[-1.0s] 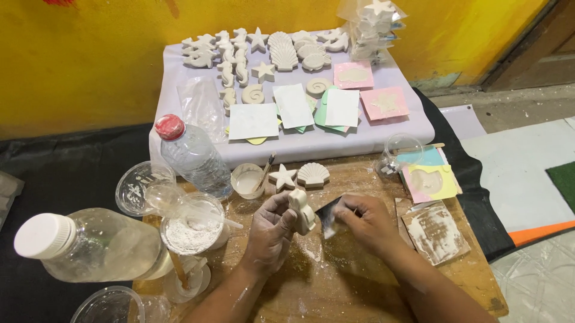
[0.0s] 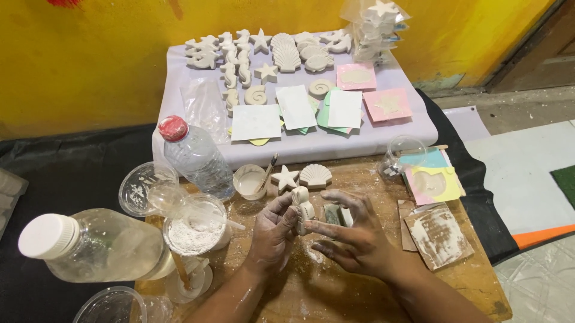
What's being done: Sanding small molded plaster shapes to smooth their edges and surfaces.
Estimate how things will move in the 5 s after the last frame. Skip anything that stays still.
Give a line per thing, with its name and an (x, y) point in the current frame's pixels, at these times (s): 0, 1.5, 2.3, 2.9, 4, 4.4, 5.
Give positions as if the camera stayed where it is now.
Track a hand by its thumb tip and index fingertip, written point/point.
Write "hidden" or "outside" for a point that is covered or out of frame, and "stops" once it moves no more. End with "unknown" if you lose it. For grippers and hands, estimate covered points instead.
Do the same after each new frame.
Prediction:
white plaster fish shape: (302, 210) (303, 214) (302, 209) (305, 210) (313, 213) (318, 216) (320, 218)
left hand: (294, 211)/(302, 193) (293, 213)/(306, 196) (293, 207)/(303, 189) (299, 210)/(304, 197) (307, 215)/(312, 214) (308, 217)/(314, 219) (311, 221)/(321, 217)
right hand: (316, 245)/(310, 225) (332, 241)/(329, 230) (328, 222)/(332, 207) (339, 202)/(326, 212) (336, 205)/(329, 220) (329, 223)/(327, 210) (330, 221)/(335, 206)

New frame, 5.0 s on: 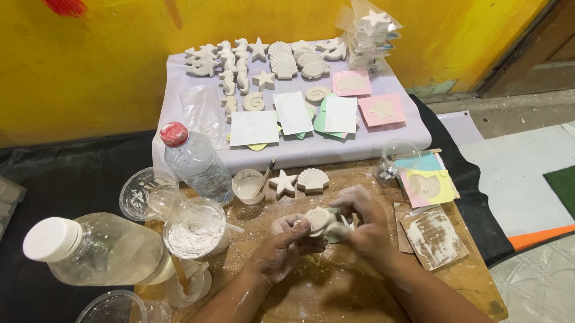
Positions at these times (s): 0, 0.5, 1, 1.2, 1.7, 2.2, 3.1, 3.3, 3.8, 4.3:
white plaster fish shape: (317, 221) (319, 223) (319, 225) (317, 221) (319, 213) (322, 211) (328, 212) (322, 211) (319, 207) (314, 209)
left hand: (309, 224)/(318, 220) (310, 223)/(319, 220) (309, 228)/(322, 222) (307, 225)/(318, 217) (304, 216)/(311, 220) (304, 214)/(316, 215) (311, 233)/(314, 220) (302, 221)/(300, 208) (307, 221)/(310, 212) (300, 212)/(303, 205)
right hand: (327, 223)/(332, 209) (347, 199)/(337, 211) (341, 205)/(335, 214) (338, 212)/(342, 220) (326, 212)/(324, 210) (320, 216)/(324, 211) (335, 198)/(324, 208) (336, 200)/(325, 198) (337, 197)/(326, 195) (330, 204)/(321, 195)

